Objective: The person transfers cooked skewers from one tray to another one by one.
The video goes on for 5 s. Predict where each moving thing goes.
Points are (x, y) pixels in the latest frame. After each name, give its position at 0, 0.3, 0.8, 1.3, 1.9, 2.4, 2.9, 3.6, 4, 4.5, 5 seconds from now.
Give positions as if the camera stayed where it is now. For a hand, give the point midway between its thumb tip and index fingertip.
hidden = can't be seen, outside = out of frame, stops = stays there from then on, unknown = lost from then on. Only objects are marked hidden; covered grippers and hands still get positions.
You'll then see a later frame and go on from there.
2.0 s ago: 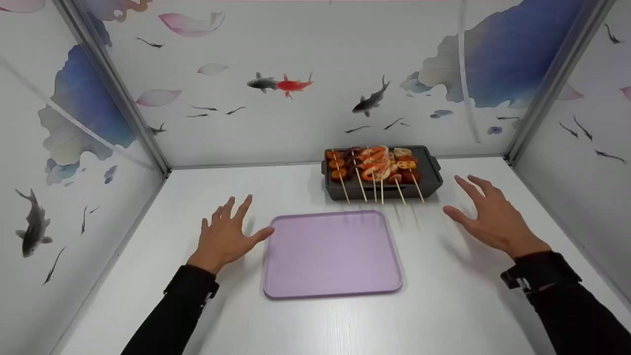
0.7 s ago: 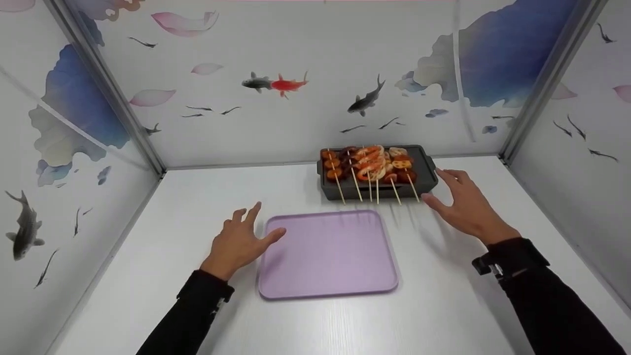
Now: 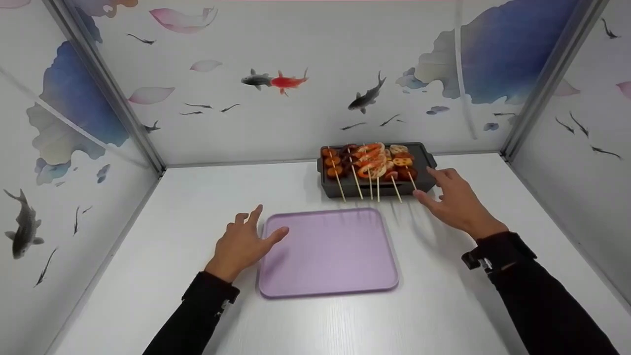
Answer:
left hand: (279, 218) (280, 219) (279, 220) (275, 227) (272, 238) stops

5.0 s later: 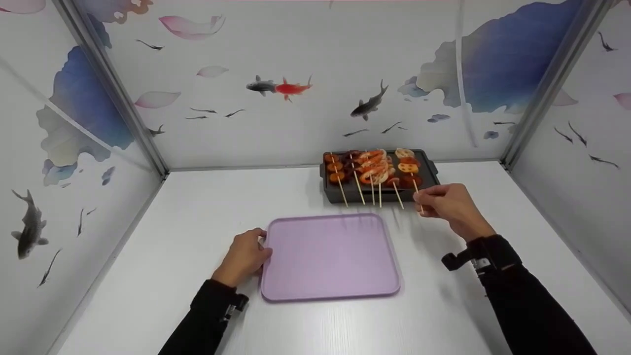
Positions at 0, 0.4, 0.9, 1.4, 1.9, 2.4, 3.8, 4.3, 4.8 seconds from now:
lotus root, carrot and mushroom skewer: (410, 173) (409, 173) (405, 176) (397, 181) (385, 187) (368, 194) (320, 224) (308, 239) (295, 246)
right hand: (418, 197) (417, 201) (413, 207) (407, 214) (396, 222) (381, 230) (338, 260) (325, 272) (308, 282)

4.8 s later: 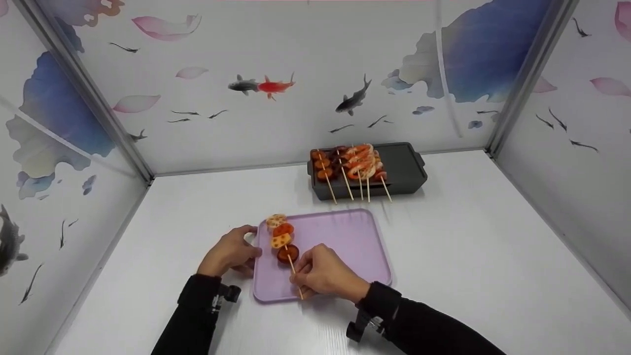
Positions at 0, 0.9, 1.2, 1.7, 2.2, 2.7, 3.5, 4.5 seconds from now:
lotus root, carrot and mushroom skewer: (285, 246) (271, 252) stops
right hand: (300, 281) (275, 290) (273, 289) (274, 290) (287, 279) (307, 261) (351, 229) (389, 192)

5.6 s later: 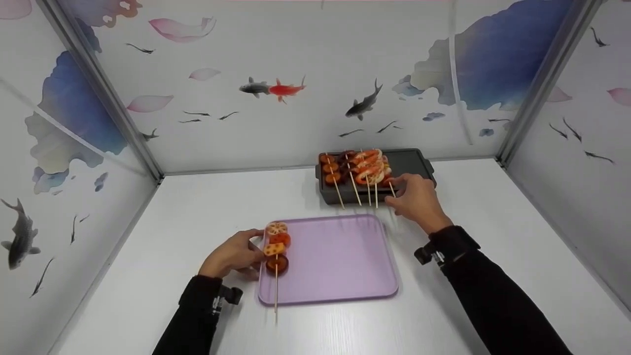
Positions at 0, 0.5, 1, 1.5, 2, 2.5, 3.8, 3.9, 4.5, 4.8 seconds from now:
mixed pepper and meat skewer: (387, 175) (387, 175) (387, 174) (387, 173) (388, 173) (391, 172) (405, 170) (408, 169) (405, 170) (402, 172)
right hand: (394, 191) (394, 193) (396, 195) (398, 200) (403, 200) (404, 198) (419, 194) (421, 194) (415, 197) (411, 199)

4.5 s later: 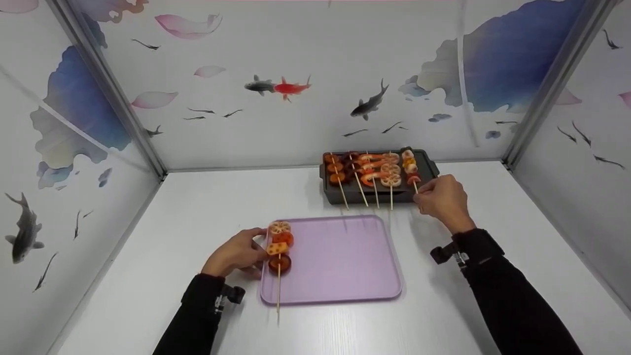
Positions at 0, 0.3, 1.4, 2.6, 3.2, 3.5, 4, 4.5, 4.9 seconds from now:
mixed pepper and meat skewer: (411, 172) (408, 173) (399, 180) (385, 188) (377, 192) (374, 194) (364, 199) (353, 206) (344, 211)
right hand: (420, 199) (416, 201) (406, 208) (395, 220) (387, 225) (383, 228) (375, 235) (365, 243) (358, 249)

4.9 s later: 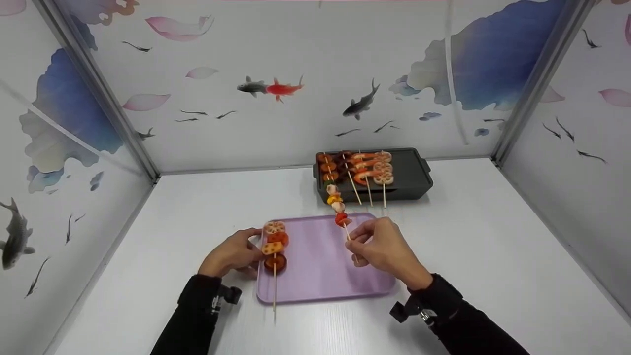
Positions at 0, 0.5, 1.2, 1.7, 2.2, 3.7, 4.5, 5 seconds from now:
mixed pepper and meat skewer: (338, 209) (329, 217) (315, 230) (306, 241) (296, 249) stops
right hand: (352, 246) (343, 253) (331, 265) (322, 275) (311, 285) (307, 283) (326, 258) (340, 249)

